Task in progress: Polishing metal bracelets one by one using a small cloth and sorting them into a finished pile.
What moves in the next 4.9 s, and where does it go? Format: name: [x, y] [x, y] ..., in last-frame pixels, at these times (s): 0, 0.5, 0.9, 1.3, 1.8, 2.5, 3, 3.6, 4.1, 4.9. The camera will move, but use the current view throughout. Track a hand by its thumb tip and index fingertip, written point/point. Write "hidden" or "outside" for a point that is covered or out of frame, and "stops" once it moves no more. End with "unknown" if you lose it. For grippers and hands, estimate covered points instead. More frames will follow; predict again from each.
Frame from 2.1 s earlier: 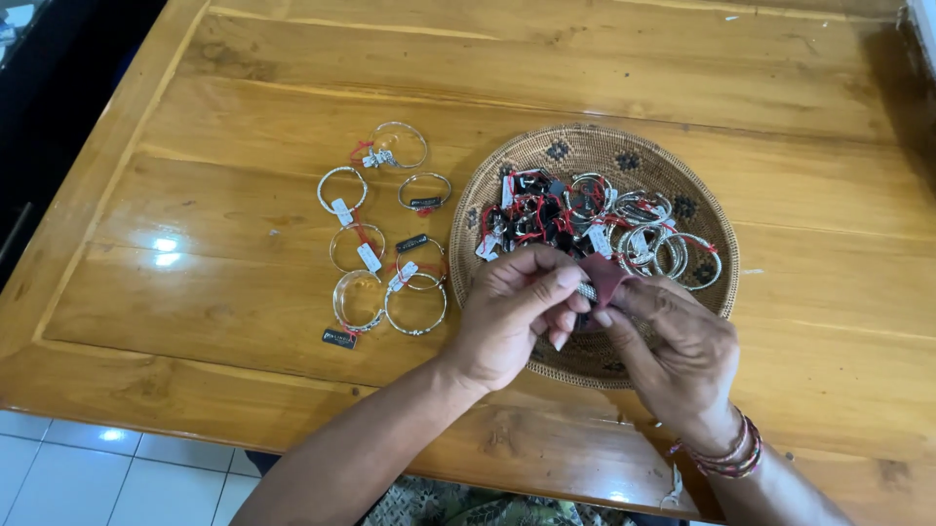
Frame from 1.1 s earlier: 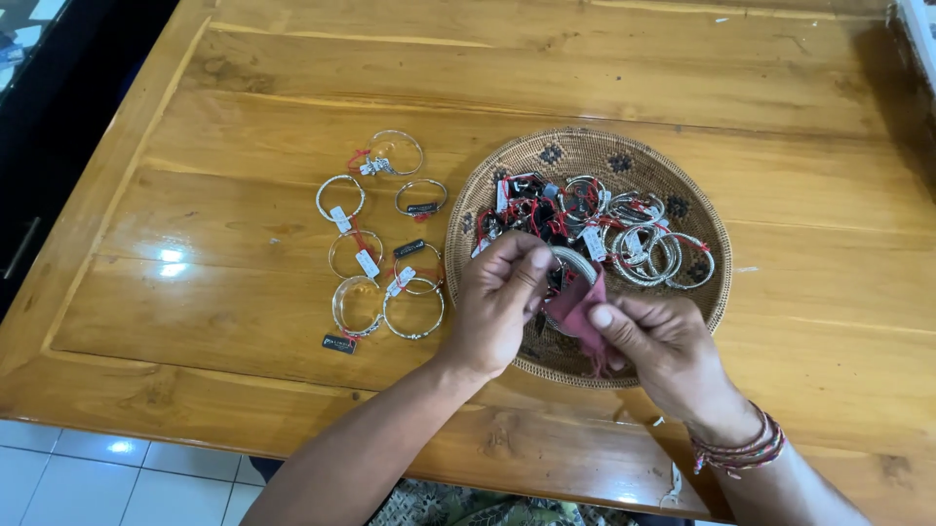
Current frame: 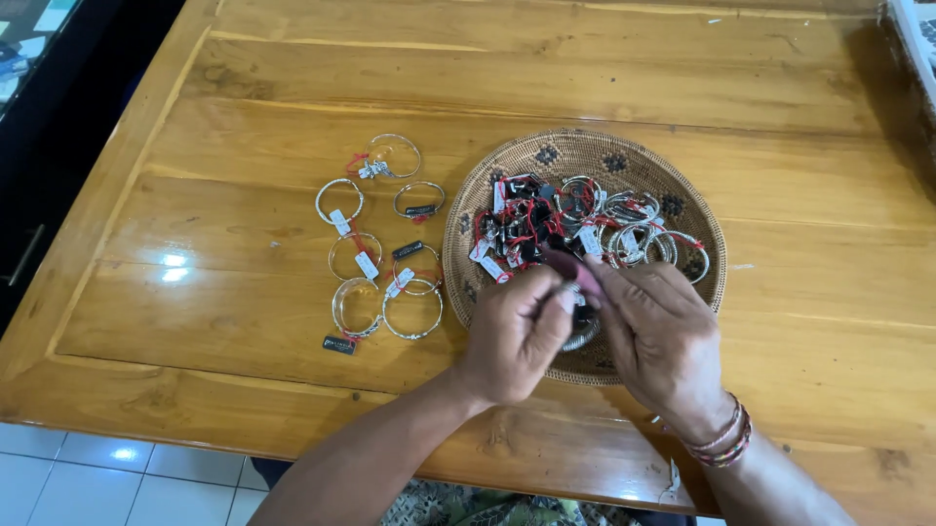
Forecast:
thick textured silver cuff bracelet: [575, 313] [571, 306] [569, 314] [562, 296] [567, 315] [584, 323] [562, 299] [560, 313] [562, 312] [560, 322]
small maroon polishing cloth: [579, 276] [587, 297] [588, 316] [584, 318] [590, 299] [611, 286] [613, 326] [604, 344] [604, 333] [589, 338]
left hand: [570, 287]/[583, 310] [559, 292]/[564, 317] [557, 291]/[555, 325] [531, 271]/[540, 305] [559, 278]/[560, 312] [582, 287]/[566, 325] [539, 257]/[521, 304] [556, 275]/[529, 303] [561, 279]/[535, 304] [558, 291]/[544, 317]
right hand: [597, 290]/[588, 267] [585, 296]/[589, 280] [602, 295]/[585, 291] [591, 302]/[578, 326] [579, 313]/[570, 305] [625, 277]/[603, 323] [637, 301]/[587, 273] [596, 314]/[582, 320] [607, 293]/[582, 313] [589, 304]/[575, 320]

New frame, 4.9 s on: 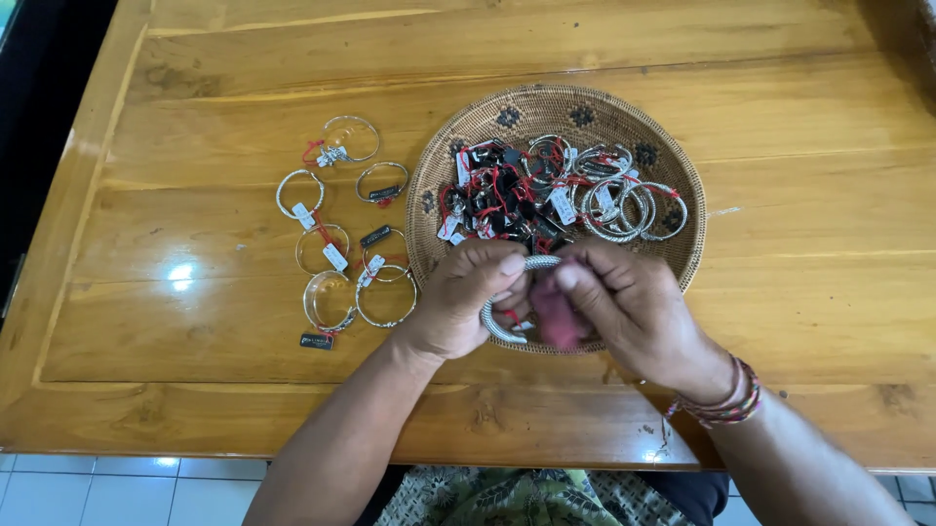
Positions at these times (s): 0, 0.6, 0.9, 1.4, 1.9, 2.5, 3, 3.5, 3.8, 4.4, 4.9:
thick textured silver cuff bracelet: [526, 295] [514, 285] [501, 252] [528, 272] [541, 290] [545, 280] [559, 298] [579, 318] [543, 254] [554, 250] [557, 258]
small maroon polishing cloth: [556, 310] [556, 268] [578, 235] [564, 285] [597, 308] [598, 309] [621, 333] [644, 353] [603, 278] [566, 293] [584, 312]
left hand: [523, 263]/[512, 292] [508, 243]/[499, 291] [468, 214]/[469, 266] [494, 246]/[493, 291] [504, 246]/[508, 294] [501, 245]/[506, 294] [524, 257]/[543, 299] [559, 282]/[567, 296] [507, 246]/[521, 257] [514, 252]/[528, 268] [510, 256]/[527, 268]
right hand: [552, 274]/[541, 292] [580, 269]/[551, 269] [614, 237]/[592, 259] [556, 272]/[561, 295] [604, 277]/[587, 315] [590, 283]/[584, 312] [610, 302]/[584, 339] [629, 328]/[598, 370] [604, 253]/[569, 291] [574, 266]/[557, 293] [579, 263]/[566, 304]

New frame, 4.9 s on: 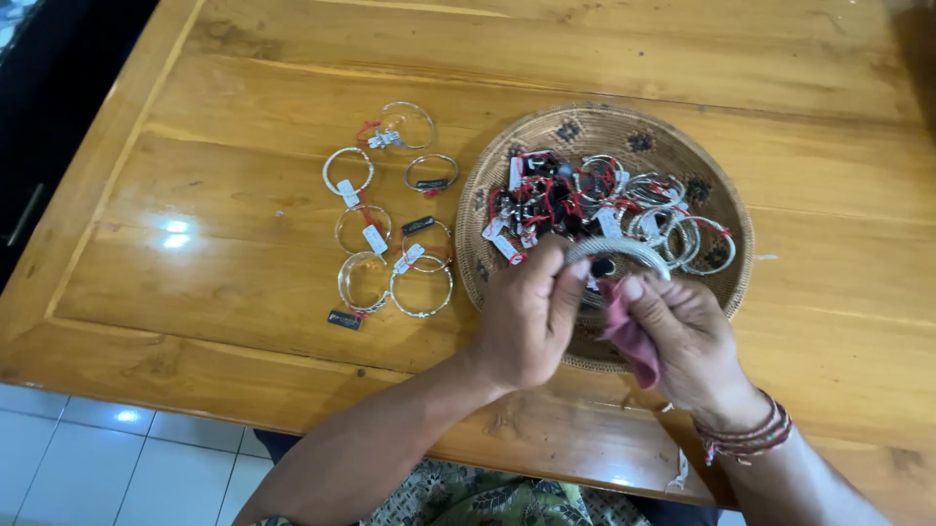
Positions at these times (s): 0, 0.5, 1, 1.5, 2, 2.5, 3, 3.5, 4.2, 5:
thick textured silver cuff bracelet: [614, 273] [607, 257] [621, 266] [613, 269] [600, 255] [599, 268] [602, 266] [607, 267] [601, 273] [615, 276]
small maroon polishing cloth: [629, 330] [596, 314] [614, 320] [610, 322] [600, 323] [605, 322] [596, 324] [591, 332] [580, 337] [585, 338]
left hand: [574, 264]/[586, 278] [568, 258]/[572, 265] [588, 275]/[595, 284] [598, 275]/[582, 290] [578, 263]/[563, 287] [578, 261]/[566, 291] [568, 256]/[574, 289] [592, 267]/[597, 290] [578, 259]/[602, 233] [576, 260]/[606, 258]
right hand: [631, 281]/[610, 320] [606, 293]/[591, 292] [607, 299]/[620, 304] [610, 328]/[609, 328] [606, 308]/[597, 267] [619, 312]/[615, 233] [594, 313]/[593, 310] [587, 328]/[612, 315] [596, 323]/[605, 309] [598, 321]/[617, 318]

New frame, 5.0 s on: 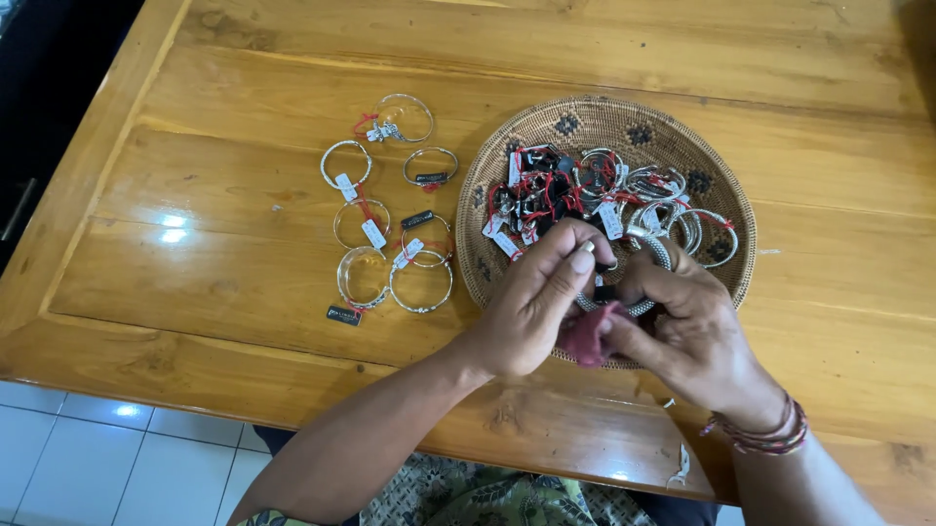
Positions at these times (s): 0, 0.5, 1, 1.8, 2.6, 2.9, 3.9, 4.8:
thick textured silver cuff bracelet: [620, 272] [608, 246] [613, 263] [624, 297] [614, 294] [604, 278] [631, 297] [627, 290]
small maroon polishing cloth: [589, 335] [599, 310] [631, 281] [643, 284] [638, 289] [617, 299] [656, 281] [667, 270]
left hand: [581, 256]/[612, 254] [577, 265]/[588, 254] [589, 285]/[594, 269] [596, 304]/[605, 288] [591, 285]/[600, 270] [572, 267]/[584, 257] [624, 332]/[627, 257] [596, 272]/[581, 314]
right hand: [602, 317]/[621, 314] [603, 292]/[659, 219] [646, 247]/[643, 272] [654, 261]/[666, 278] [656, 261]/[659, 277] [620, 286]/[622, 272] [685, 237]/[660, 320] [709, 278]/[664, 319]

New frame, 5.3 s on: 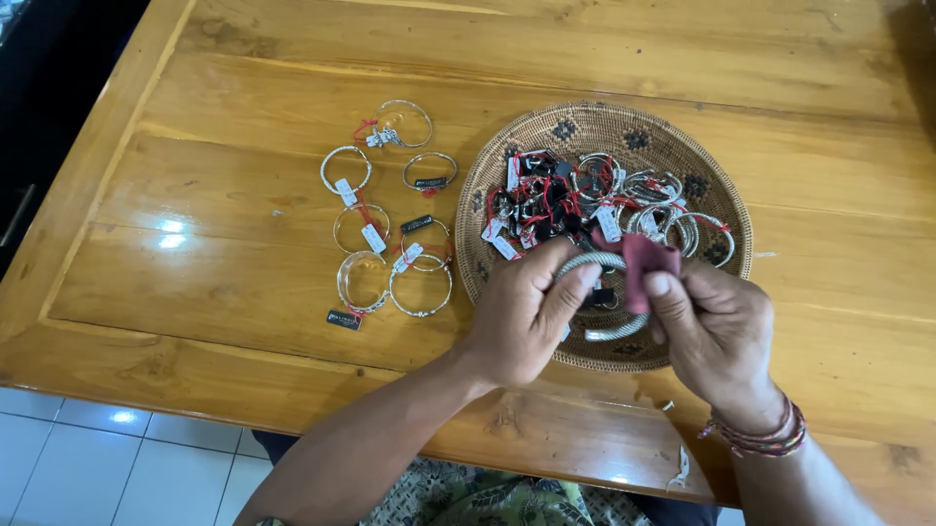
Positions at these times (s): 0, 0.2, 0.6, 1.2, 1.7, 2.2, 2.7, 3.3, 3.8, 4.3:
thick textured silver cuff bracelet: [604, 295] [590, 283] [593, 284] [593, 279] [587, 280] [596, 293] [601, 314] [613, 323] [632, 313] [632, 322]
small maroon polishing cloth: [646, 269] [631, 262] [667, 250] [622, 286] [607, 300] [625, 291] [631, 294] [641, 288] [665, 259] [652, 268]
left hand: [592, 270]/[581, 295] [581, 262]/[585, 273] [581, 264]/[567, 287] [581, 262]/[567, 291] [576, 257]/[567, 284] [586, 271]/[566, 295] [600, 292]/[616, 290] [601, 298]/[582, 322] [610, 301]/[589, 319] [609, 304]/[621, 315]
right hand: [654, 277]/[643, 315] [616, 298]/[620, 225] [691, 250]/[648, 285] [618, 280]/[625, 288] [590, 310]/[608, 274] [623, 290]/[618, 292] [617, 300]/[618, 273] [637, 289]/[623, 309] [652, 278]/[646, 288] [641, 286]/[645, 294]

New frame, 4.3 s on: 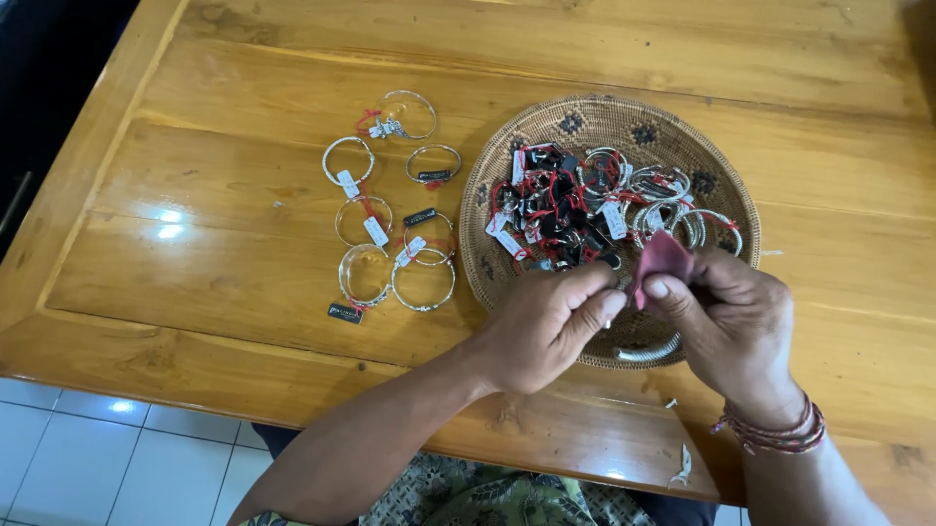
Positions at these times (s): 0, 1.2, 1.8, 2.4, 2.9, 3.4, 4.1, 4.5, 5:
thick textured silver cuff bracelet: [641, 319] [639, 327] [633, 324] [632, 317] [620, 306] [621, 301] [598, 257] [596, 254] [610, 277]
small maroon polishing cloth: [661, 264] [663, 266] [659, 277] [665, 280] [659, 282] [670, 256] [628, 297] [633, 298] [670, 264]
left hand: [619, 301]/[629, 311] [626, 318]/[601, 314] [633, 329]/[615, 316] [631, 322]/[612, 314] [615, 295]/[606, 303] [615, 282]/[611, 297] [565, 232]/[577, 255] [565, 228]/[575, 256] [595, 253]/[599, 268]
right hand: [650, 283]/[654, 291] [659, 281]/[644, 296] [654, 286]/[639, 306] [676, 272]/[648, 285] [672, 290]/[660, 308] [685, 267]/[636, 258] [638, 311]/[633, 314] [633, 312]/[609, 286] [670, 271]/[638, 282]

